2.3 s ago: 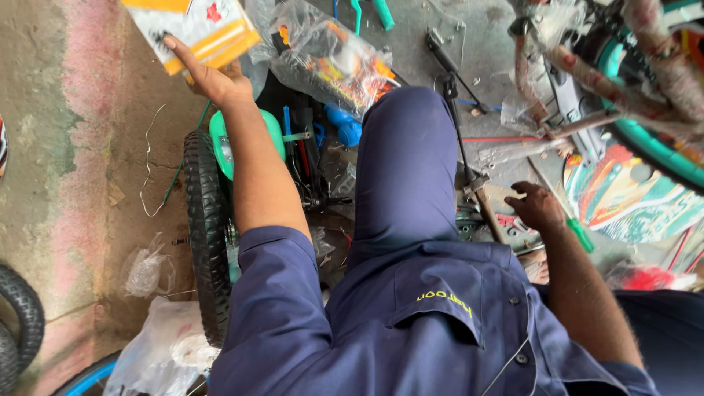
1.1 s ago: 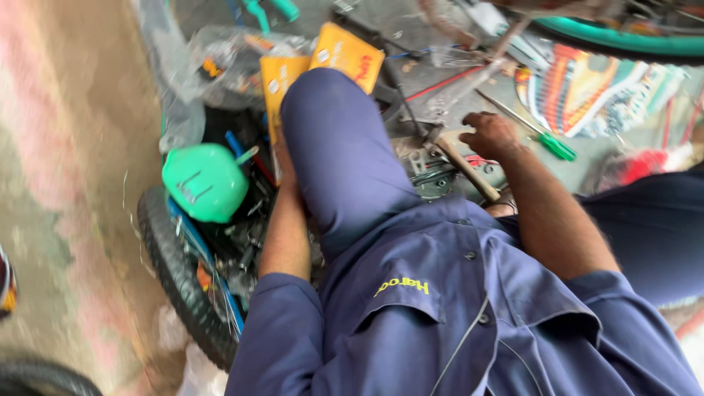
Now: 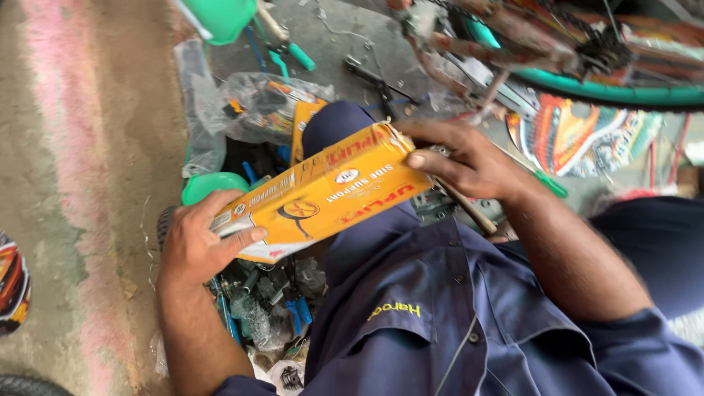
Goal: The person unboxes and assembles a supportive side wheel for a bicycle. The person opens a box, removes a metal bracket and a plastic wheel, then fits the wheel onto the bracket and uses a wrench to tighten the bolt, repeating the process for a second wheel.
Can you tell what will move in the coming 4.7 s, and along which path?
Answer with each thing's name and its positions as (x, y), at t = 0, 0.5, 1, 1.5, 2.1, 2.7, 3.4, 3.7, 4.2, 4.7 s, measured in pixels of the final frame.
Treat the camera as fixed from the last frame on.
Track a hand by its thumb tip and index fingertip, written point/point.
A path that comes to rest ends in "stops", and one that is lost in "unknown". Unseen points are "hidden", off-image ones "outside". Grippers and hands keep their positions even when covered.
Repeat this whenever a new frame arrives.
yellow UPLIFT cardboard box: (313, 196) (327, 207) (334, 204) (331, 213) (315, 218) (337, 207) (330, 209) (326, 209) (321, 198) (310, 182)
left hand: (260, 230)/(239, 196) (288, 184)/(271, 180) (293, 181)/(276, 177) (300, 186)/(281, 177) (399, 222)/(408, 179) (358, 169)/(345, 167) (380, 190)/(347, 166) (379, 192)/(347, 168) (240, 184)/(204, 173) (204, 182)/(227, 173)
right hand: (413, 158)/(399, 116) (408, 194)/(380, 159) (403, 191)/(387, 157) (401, 204)/(382, 167) (412, 200)/(401, 179) (422, 193)/(405, 176) (402, 198)/(407, 163) (405, 211)/(404, 174) (415, 190)/(411, 166) (418, 183)/(433, 176)

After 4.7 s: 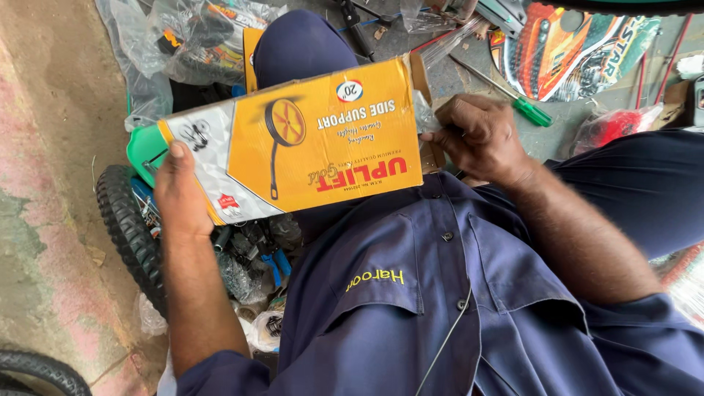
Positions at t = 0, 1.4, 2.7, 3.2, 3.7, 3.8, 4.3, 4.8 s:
yellow UPLIFT cardboard box: (299, 141) (203, 86) (337, 111) (340, 86) (277, 50) (279, 42) (282, 48) (436, 57)
clear plastic parts bag: (425, 116) (420, 133) (460, 95) stops
left hand: (174, 149)/(199, 134) (34, 150)/(49, 132) (285, 93)/(266, 39) (320, 93)/(298, 23) (154, 39)/outside (166, 44)/outside (180, 54)/outside (444, 134)/(401, 17)
right hand: (423, 135)/(440, 127) (417, 92)/(419, 74) (414, 82)/(372, 78) (389, 82)/(366, 81) (364, 193)/(348, 103) (348, 181)/(322, 101) (417, 89)/(397, 106) (608, 74)/(613, 28)

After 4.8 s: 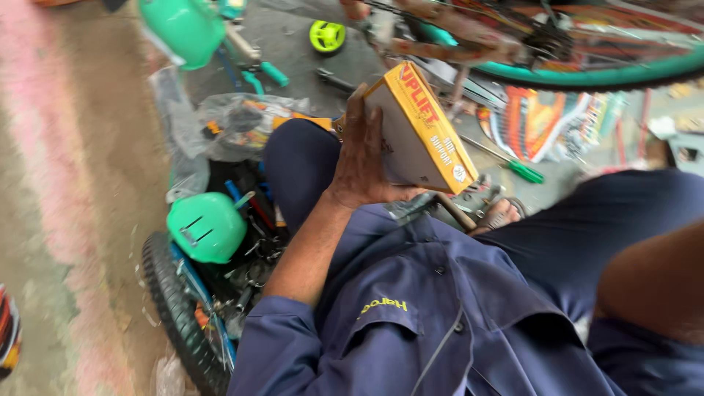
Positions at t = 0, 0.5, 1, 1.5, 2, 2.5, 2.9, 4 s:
yellow UPLIFT cardboard box: (412, 130) (265, 125) (68, 244) (125, 229) stops
clear plastic parts bag: (431, 158) (431, 158) (431, 158) (398, 154) (403, 156) (469, 72) (456, 123) (438, 128)
left hand: (426, 190)/(375, 105) (304, 147)/(285, 124) (32, 280)/(20, 257) (346, 105)/(331, 83) (376, 92)/(360, 79) (434, 158)/(433, 128) (427, 120)/(431, 108) (407, 115)/(407, 111)
right hand: (513, 135)/(511, 104) (478, 127)/(477, 129) (425, 172)/(431, 162) (431, 183)/(429, 165) (427, 197)/(429, 198) (465, 116)/(446, 122) (402, 186)/(400, 165) (412, 162)/(419, 149)

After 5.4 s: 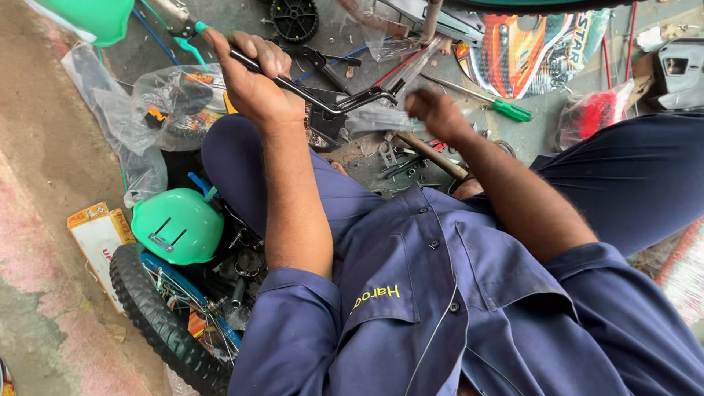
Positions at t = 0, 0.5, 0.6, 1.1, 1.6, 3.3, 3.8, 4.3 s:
clear plastic parts bag: (376, 119) (376, 119) (376, 119) (412, 95) (407, 97) (478, 43) (421, 34) (399, 24)
bent black metal bracket: (308, 97) (360, 74) (367, 71) (366, 126) hidden hidden (412, 86) (412, 86)
left hand: (205, 39)/(248, 57) (285, 23)/(284, 18) (311, 35)/(304, 32) (349, 100)/(323, 86) (351, 101)/(339, 90) (478, 78)/(476, 48) (371, 9)/(375, 10) (349, 2)/(351, 11)
right hand: (409, 104)/(407, 100) (431, 68)/(432, 75) (433, 61)/(435, 73) (471, 107)/(480, 98) (463, 103)/(463, 97) (495, 43)/(499, 43) (486, 87)/(487, 80) (461, 91)/(467, 76)

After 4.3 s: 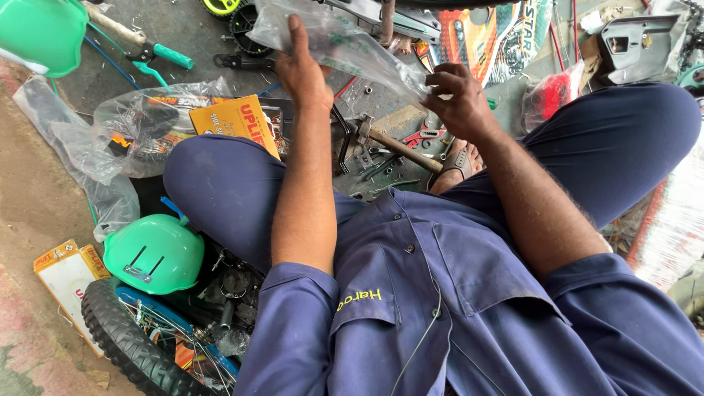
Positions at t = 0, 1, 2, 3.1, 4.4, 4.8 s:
clear plastic parts bag: (341, 46) (332, 73) (373, 73) (349, 72) (313, 68) (280, 73)
bent black metal bracket: (352, 53) (337, 82) (377, 84) (414, 99) (392, 107) (405, 117)
left hand: (295, 24)/(301, 31) (281, 35)/(309, 35) (367, 49)/(378, 51) (285, 49)/(293, 35) (257, 52)/(262, 53) (246, 50)/(254, 60)
right hand: (419, 100)/(423, 84) (392, 126)/(390, 112) (407, 91)/(407, 86) (422, 124)/(423, 124) (410, 128)/(417, 145) (427, 138)/(443, 131)

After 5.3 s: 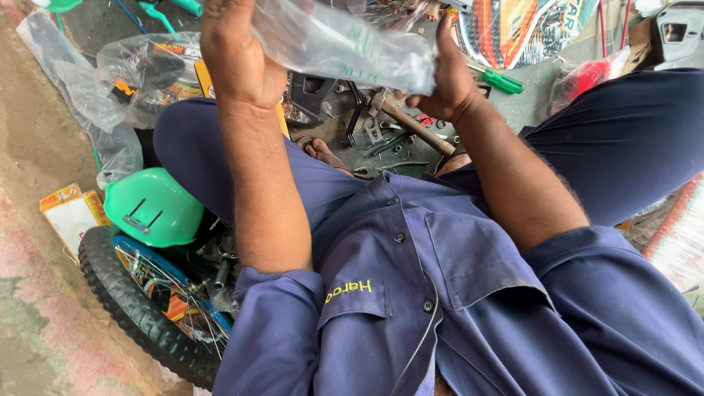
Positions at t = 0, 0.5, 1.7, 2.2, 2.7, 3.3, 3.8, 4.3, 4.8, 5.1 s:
clear plastic parts bag: (347, 46) (406, 126) (389, 176) (358, 170) (363, 174) (359, 178) (367, 163) (383, 155) (376, 160) (371, 159)
bent black metal bracket: (444, 86) (456, 77) stops
left hand: outside (426, 188)/(442, 173) (420, 117)/(415, 114) (372, 96)/(380, 86) (384, 96)/(382, 106) (382, 105)/(376, 74) (376, 99)/(374, 83) (385, 107)/(385, 94) (376, 99)/(381, 94) (358, 87)/(369, 90)
right hand: (451, 26)/(392, 53) (428, 77)/(410, 64) (422, 89)/(411, 108) (403, 121)/(404, 93) (400, 111)/(397, 93) (403, 99)/(406, 88) (397, 109)/(396, 89) (405, 99)/(397, 90) (397, 112)/(385, 100) (392, 112)/(387, 105)

